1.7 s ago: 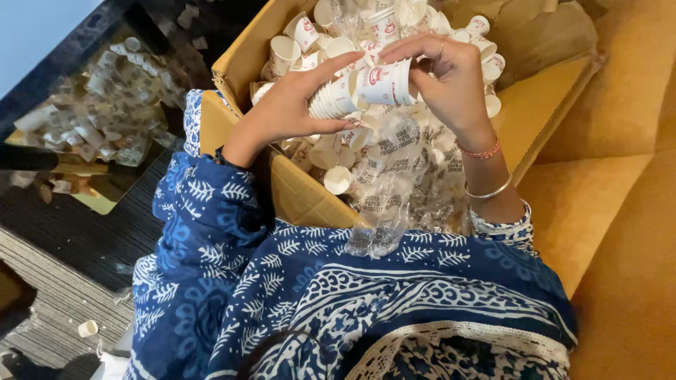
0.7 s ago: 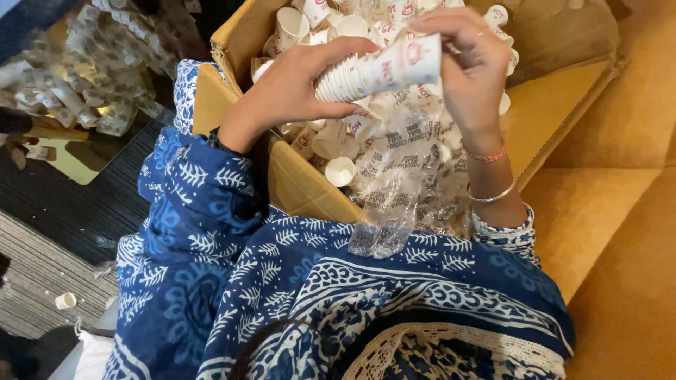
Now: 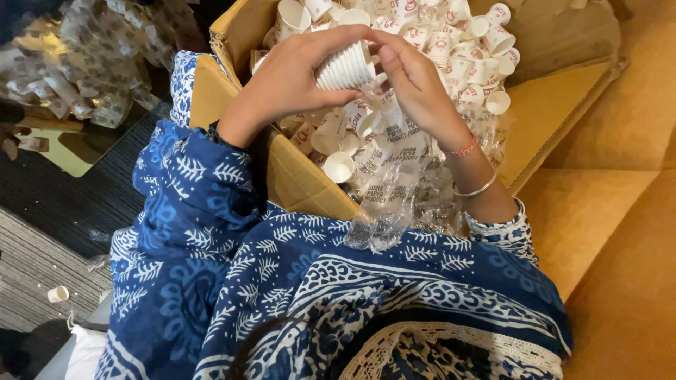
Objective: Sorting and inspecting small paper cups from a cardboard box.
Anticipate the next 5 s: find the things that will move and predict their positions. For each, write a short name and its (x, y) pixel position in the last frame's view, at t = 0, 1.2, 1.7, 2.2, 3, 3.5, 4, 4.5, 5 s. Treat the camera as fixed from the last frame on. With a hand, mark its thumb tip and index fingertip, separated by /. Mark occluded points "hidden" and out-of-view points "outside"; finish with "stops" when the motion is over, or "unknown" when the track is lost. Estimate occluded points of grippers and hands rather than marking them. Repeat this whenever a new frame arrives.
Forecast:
stack of white paper cups: (343, 69) (321, 30) (343, 82) (336, 47) (339, 58) (345, 63) (456, 17) (505, 8) (516, 3)
white paper cup with red print: (330, 137) (329, 131) (371, 77) hidden hidden hidden hidden hidden hidden
clear printed plastic sleeve: (391, 179) (391, 179) (391, 179) (391, 179) (391, 179) (391, 179) (391, 179) (371, 113) (369, 40)
left hand: (355, 95)/(365, 33) (345, 46)/outside (352, 112)/(370, 33) (347, 79)/(351, 1) (350, 91)/(356, 18) (354, 102)/(367, 29) (321, 7)/(319, 4) (354, 50)/(354, 37) (371, 7)/(379, 6)
right hand: (380, 58)/(372, 59) (336, 123)/(339, 99) (384, 58)/(386, 51) (366, 77)/(358, 66) (373, 55)/(374, 19) (402, 31)/(403, 7) outside outside (585, 13)/outside

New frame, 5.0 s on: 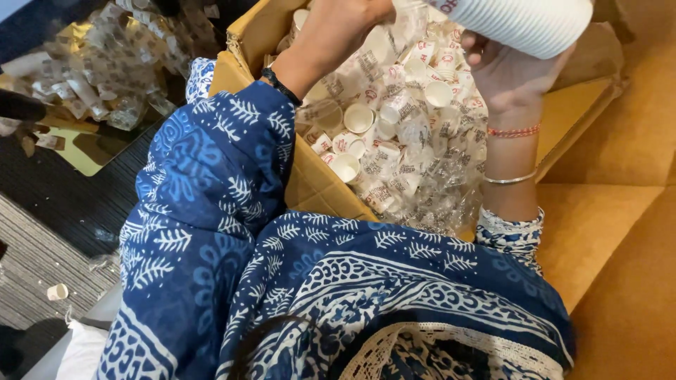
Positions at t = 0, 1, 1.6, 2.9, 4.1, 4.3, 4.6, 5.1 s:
stack of white paper cups: (518, 19) (468, 13) (466, 8) (448, 29) (419, 46) (396, 53) (415, 38) (370, 62)
clear printed plastic sleeve: (375, 47) (283, 22) (280, 20) (417, 11) (421, 45) (401, 42) (423, 29) (369, 62)
left hand: (378, 18)/(386, 17) (391, 6)/outside (397, 11)/outside (409, 35)/(405, 22) unknown
right hand: (584, 31)/(504, 1) (522, 4)/outside (512, 5)/outside (467, 23)/(445, 14) (463, 30)/(464, 26) (469, 23)/(476, 22) (481, 20)/(488, 16) (389, 68)/(404, 44)

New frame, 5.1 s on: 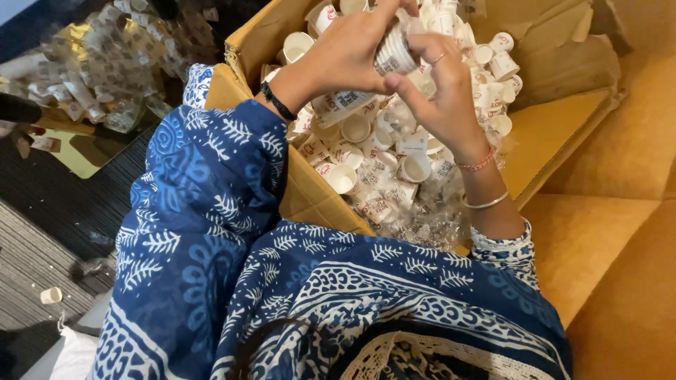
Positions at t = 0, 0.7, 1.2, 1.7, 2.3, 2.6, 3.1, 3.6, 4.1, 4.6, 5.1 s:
stack of white paper cups: (375, 69) (322, 13) hidden hidden hidden hidden hidden hidden hidden hidden hidden
clear printed plastic sleeve: (375, 69) (341, 17) hidden hidden hidden hidden hidden hidden hidden hidden hidden
stack of white paper cups: hidden hidden hidden (385, 101) (341, 87) (333, 95) (334, 102) (340, 83) (333, 91) (348, 111) (334, 100)
left hand: (400, 82)/(411, 11) (351, 61)/(342, 17) unknown
right hand: (393, 75)/(408, 52) (425, 45)/(405, 43) (380, 127)/(367, 107) (397, 92)/(384, 82) (363, 97)/(359, 84) (380, 84)/(376, 74) (387, 78)/(378, 70) (382, 65)/(386, 43) (354, 120)/(356, 90) (348, 115)/(338, 78) (387, 88)/(389, 73)

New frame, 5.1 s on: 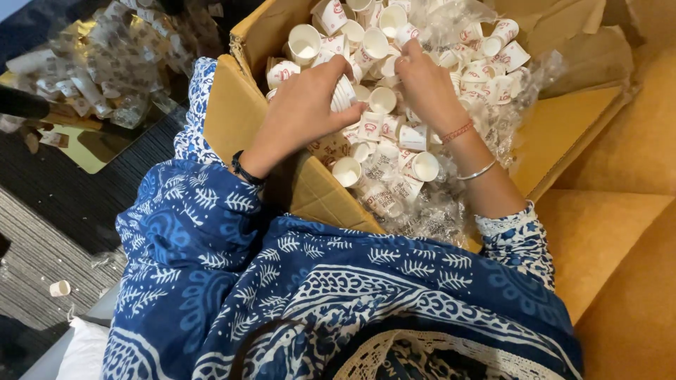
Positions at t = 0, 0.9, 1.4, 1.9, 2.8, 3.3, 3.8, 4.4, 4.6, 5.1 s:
stack of white paper cups: (341, 95) (342, 98) (351, 97) (342, 102) (328, 80) (339, 97) (342, 97) (340, 96) (358, 96) (348, 90)
white paper cup with red print: hidden hidden hidden hidden (382, 79) (400, 86) hidden hidden hidden hidden
left hand: (361, 107)/(343, 76) (359, 111)/(344, 74) (363, 119)/(341, 42) (362, 119)/(349, 85) (358, 98)/(333, 8) (353, 117)/(353, 68) (357, 117)/(355, 64) (355, 117)/(348, 64) (356, 122)/(363, 62) (355, 119)/(366, 47)
right hand: (394, 83)/(397, 68) (366, 123)/(374, 105) (378, 90)/(364, 78) (374, 138)/(379, 119) (410, 71)/(411, 57) (388, 89)/(386, 76) (370, 79)/(371, 51) (392, 67)/(385, 56) (379, 74)/(375, 66) (386, 66)/(394, 54)

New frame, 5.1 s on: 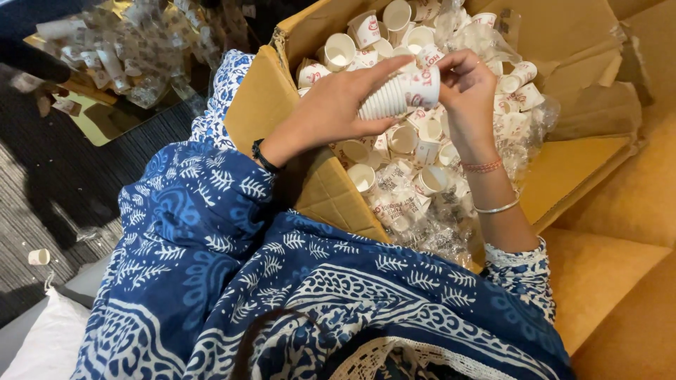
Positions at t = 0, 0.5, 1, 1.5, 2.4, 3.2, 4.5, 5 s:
stack of white paper cups: (387, 98) (380, 104) (380, 109) (381, 109) (399, 111) (381, 82) (397, 120) (399, 116)
white paper cup with red print: hidden hidden hidden (420, 85) (420, 107) hidden hidden hidden
left hand: (389, 126)/(411, 60) (385, 126)/(398, 77) (382, 130)/(393, 83) (385, 130)/(391, 83) (385, 139)/(421, 88) (386, 109)/(398, 46) (378, 142)/(419, 96) (382, 140)/(418, 93)
right hand: (422, 82)/(431, 72) (403, 120)/(409, 102) (413, 99)/(417, 99) (421, 90)/(425, 106) (411, 98)/(410, 91) (369, 154)/(363, 134) (403, 136)/(401, 128) (423, 102)/(417, 90)

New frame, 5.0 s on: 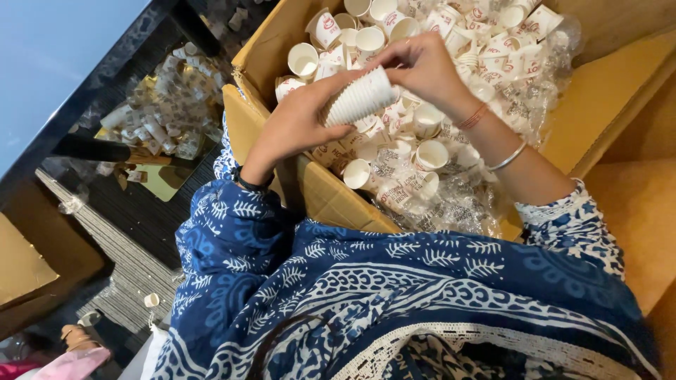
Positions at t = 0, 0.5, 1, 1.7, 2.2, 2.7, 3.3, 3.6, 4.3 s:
stack of white paper cups: (359, 98) (355, 87) (353, 91) (356, 98) outside outside outside outside outside
clear plastic sleeve: outside outside outside outside outside outside outside (402, 12) (376, 58)
left hand: (348, 129)/(360, 70) (356, 118)/(353, 62) (354, 119)/(352, 64) (347, 130)/(359, 71) (371, 46)/(353, 10) (429, 31)/(424, 28) (407, 35)/(407, 30) (403, 38)/(398, 27) (394, 117)/(381, 105)
right hand: (381, 73)/(368, 64) (416, 101)/(409, 86) (423, 106)/(415, 102) (372, 76)/(338, 83) outside outside outside outside outside

